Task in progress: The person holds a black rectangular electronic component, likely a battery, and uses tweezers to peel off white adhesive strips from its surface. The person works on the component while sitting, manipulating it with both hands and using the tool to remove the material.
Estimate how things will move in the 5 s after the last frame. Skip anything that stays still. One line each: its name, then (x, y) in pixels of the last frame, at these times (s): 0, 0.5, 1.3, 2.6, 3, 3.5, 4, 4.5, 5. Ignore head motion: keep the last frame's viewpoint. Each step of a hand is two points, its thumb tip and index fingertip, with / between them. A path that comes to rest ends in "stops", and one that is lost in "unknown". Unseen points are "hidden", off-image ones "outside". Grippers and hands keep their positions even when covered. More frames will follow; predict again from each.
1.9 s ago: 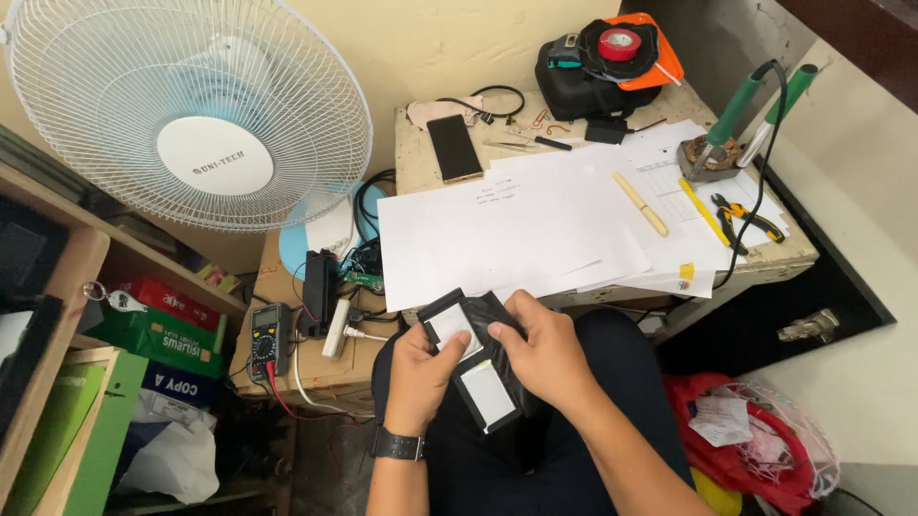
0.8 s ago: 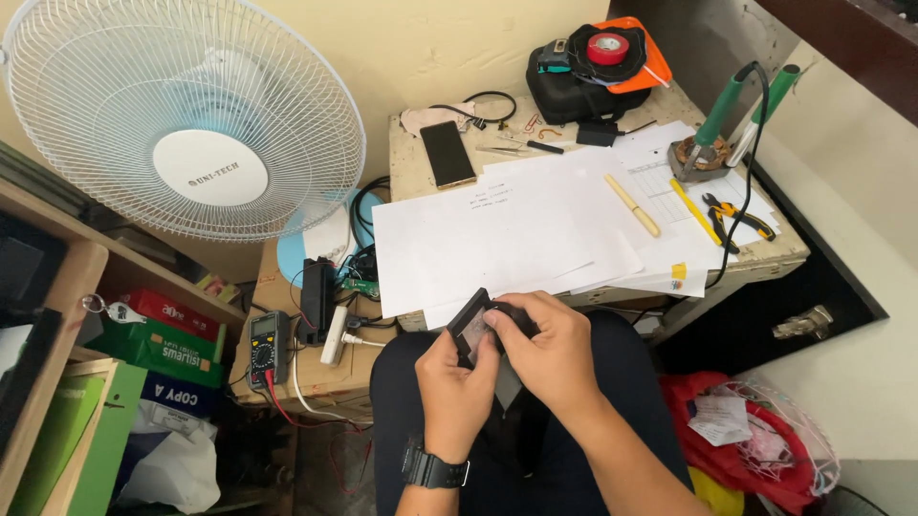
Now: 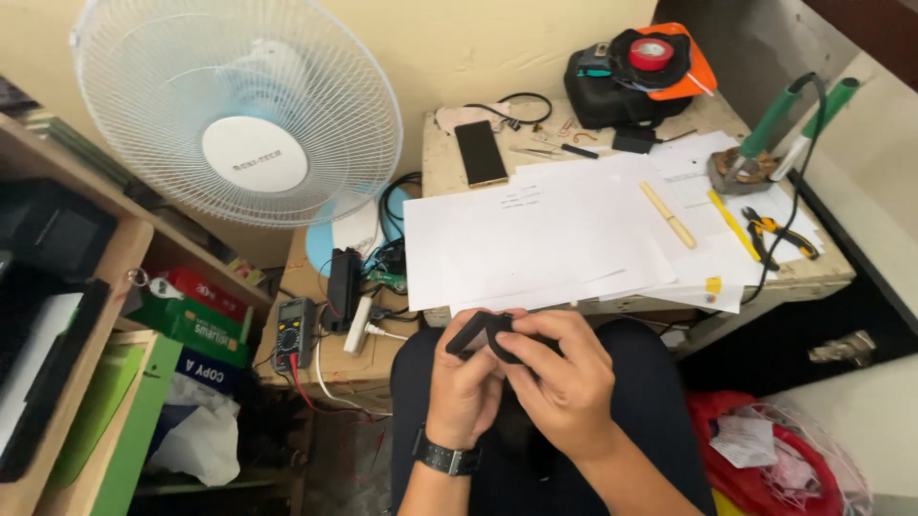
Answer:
black battery pack with silver cells: (476, 338) (483, 333) (498, 341) (508, 362) (495, 348) (492, 344) (501, 349) (505, 359) (504, 357)
black plastic wrapper film: (509, 341) (515, 329) (531, 333) (542, 335) (525, 334) (521, 327) (539, 334) (537, 335) (538, 324)
left hand: (505, 348)/(498, 318) (513, 337)/(507, 321) (514, 335)/(513, 305) (510, 341)/(512, 311) (493, 334)/(486, 299) (495, 334)/(491, 302) (498, 337)/(495, 301) (501, 339)/(509, 314) (503, 333)/(508, 314)
right hand: (504, 344)/(501, 333) (494, 336)/(500, 326) (510, 330)/(509, 308) (515, 336)/(513, 316) (513, 337)/(518, 335) (513, 339)/(520, 314) (527, 327)/(532, 323) (532, 328)/(551, 328) (533, 324)/(548, 320)

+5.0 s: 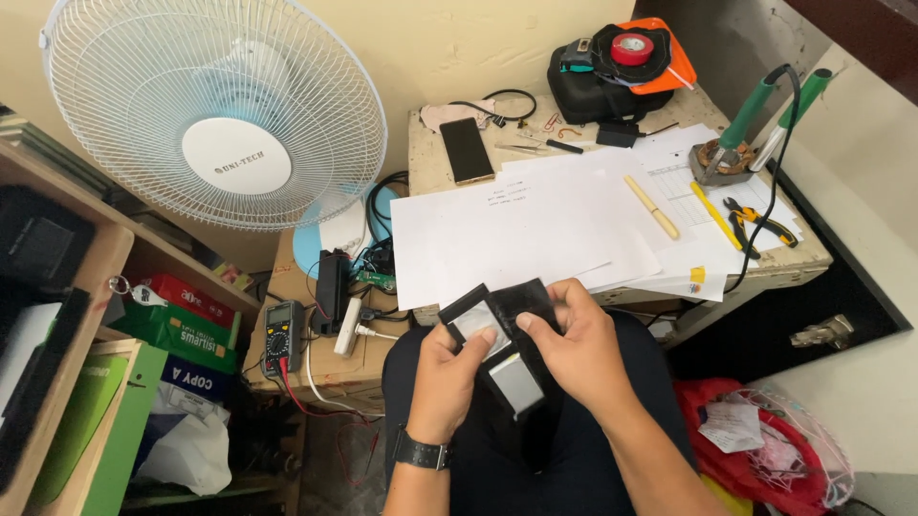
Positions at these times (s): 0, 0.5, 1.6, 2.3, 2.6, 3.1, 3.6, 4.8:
black battery pack with silver cells: (495, 353) (479, 345) (487, 336) (479, 357) (474, 344) (483, 334) (478, 344) (479, 314)
black plastic wrapper film: (528, 318) (512, 315) (516, 312) (515, 333) (507, 320) (514, 310) (510, 320) (506, 295)
left hand: (493, 329)/(498, 309) (489, 323)/(491, 318) (497, 321)/(506, 315) (485, 332)/(495, 326) (475, 321)/(487, 323) (492, 320)/(497, 300) (488, 333)/(492, 345) (522, 326)/(515, 352)
right hand: (523, 318)/(538, 314) (509, 338)/(507, 314) (520, 318)/(517, 318) (505, 334)/(496, 334) (500, 354)/(504, 339) (522, 321)/(519, 317) (511, 333)/(531, 357) (533, 325)/(529, 314)

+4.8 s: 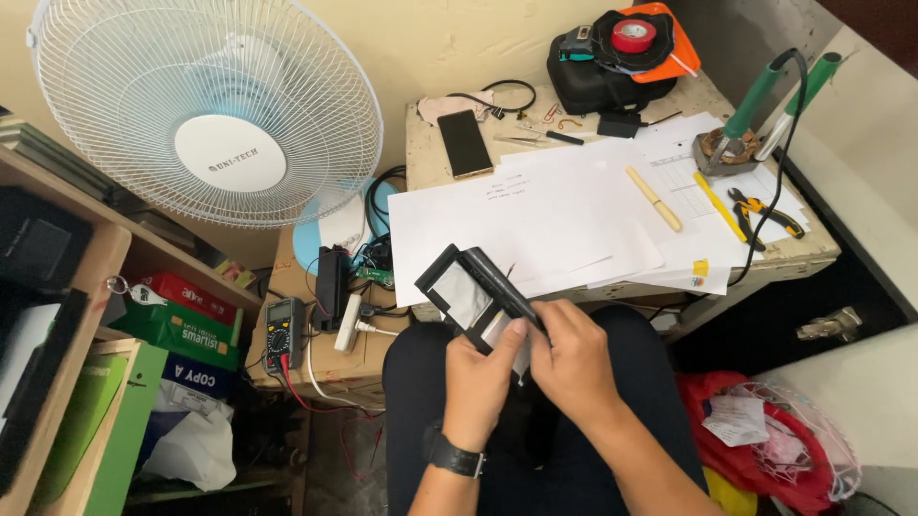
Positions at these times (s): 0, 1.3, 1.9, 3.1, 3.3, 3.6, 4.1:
black battery pack with silver cells: (478, 311) (468, 325) (502, 328) (469, 340) (462, 339) (456, 339) (412, 342)
black plastic wrapper film: (505, 291) (514, 312) (551, 308) (530, 335) (535, 344) (524, 342) (476, 375)
left hand: (521, 323)/(514, 349) (501, 341)/(503, 346) (531, 351)/(517, 313) (492, 311)/(484, 313) (482, 304)/(473, 306) (478, 307)/(467, 313) (416, 341)/(423, 312)
right hand: (532, 322)/(528, 310) (513, 352)/(507, 336) (531, 319)/(564, 347) (502, 331)/(505, 332) (516, 327)/(512, 315) (538, 320)/(536, 284) (487, 373)/(484, 370)

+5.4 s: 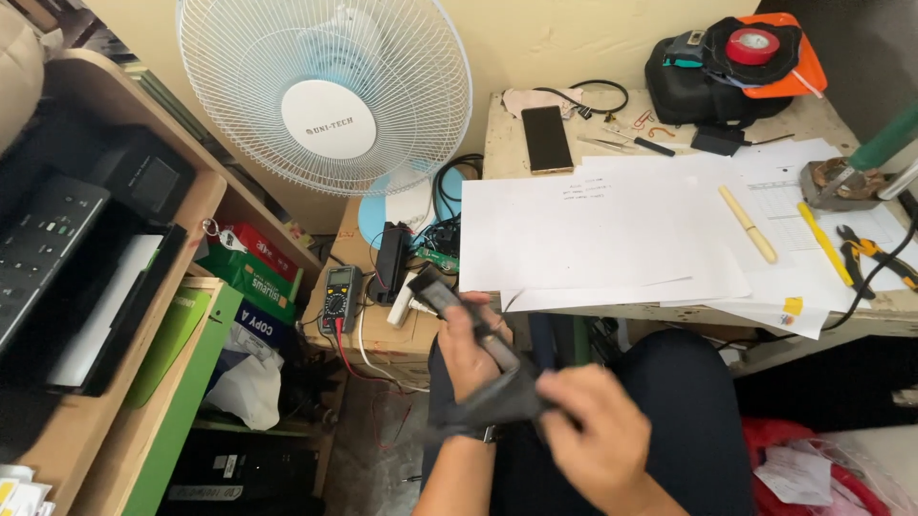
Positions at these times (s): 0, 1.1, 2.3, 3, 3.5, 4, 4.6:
black battery pack with silver cells: (463, 321) (506, 321) (527, 315) (559, 310) (535, 302) (503, 297) (489, 295)
black plastic wrapper film: (495, 403) (559, 314) (575, 307) (635, 298) (716, 308) (658, 318) (679, 275)
left hand: (450, 310)/(485, 299) (477, 291)/(506, 309) (549, 320)/(544, 298) (607, 333)/(598, 310) (579, 328)/(559, 288) (538, 331)/(525, 280) (523, 320)/(515, 280)
right hand: (552, 398)/(542, 384) (561, 370)/(566, 346) (591, 350)/(602, 338) (641, 332)/(651, 346) (661, 326)/(656, 321) (722, 348)/(689, 285) (667, 326)/(738, 264)

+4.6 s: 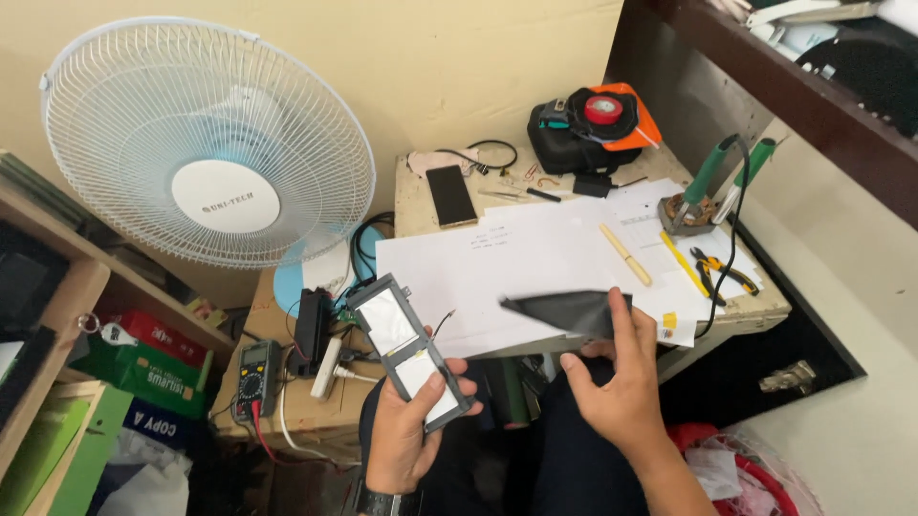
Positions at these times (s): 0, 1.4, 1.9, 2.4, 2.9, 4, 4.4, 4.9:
black battery pack with silver cells: (406, 353) (451, 355) (458, 356) (465, 358) (464, 406) (469, 454) stops
black plastic wrapper film: (571, 311) (535, 172) (556, 186) (543, 193) stops
left hand: (440, 374)/(430, 334) (462, 364)/(475, 351) unknown
right hand: (570, 358)/(615, 295) (561, 199)/(557, 186) (577, 210)/(575, 204) (552, 294)/(542, 287) (521, 438)/(518, 413) (535, 460)/(521, 444) stops

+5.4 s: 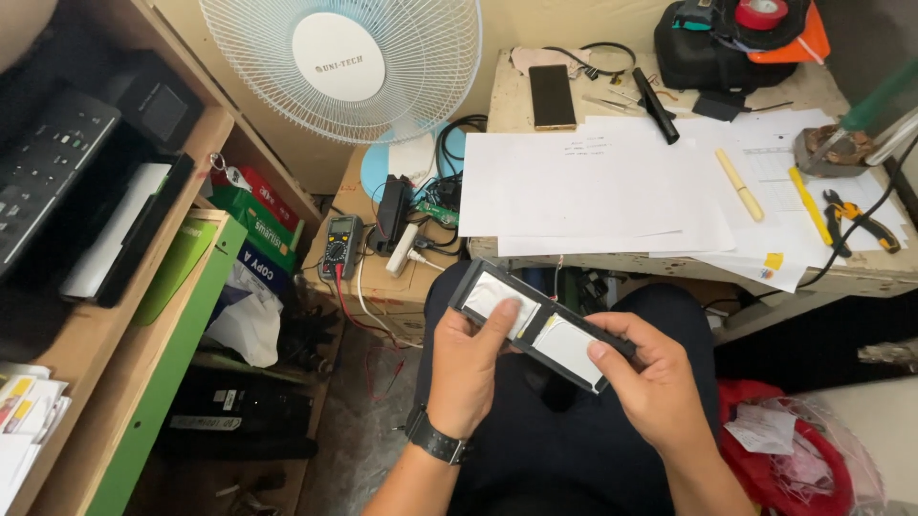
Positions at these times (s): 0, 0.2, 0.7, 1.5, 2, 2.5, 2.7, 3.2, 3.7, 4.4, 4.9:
black battery pack with silver cells: (535, 325) (535, 324) (542, 319) (531, 324) (530, 322) (534, 318) (525, 312) (530, 312) (535, 311) (531, 304) (486, 301)
left hand: (512, 302)/(510, 302) (508, 302)/(515, 294) (496, 309)/(506, 303) (482, 297)/(501, 302) (485, 298)/(496, 299) (485, 300)/(502, 296) (474, 298)/(494, 294) (477, 298)/(495, 292) (483, 300)/(499, 293) (467, 299)/(478, 311) (446, 295)/(486, 266)
right hand: (592, 345)/(581, 329) (591, 345)/(578, 327) (599, 336)/(592, 311) (588, 339)/(581, 315) (586, 340)/(580, 315) (595, 330)/(598, 296) (608, 324)/(605, 289) (612, 322)/(598, 300) (617, 321)/(606, 299) (616, 318)/(605, 295) (530, 375)/(522, 353)

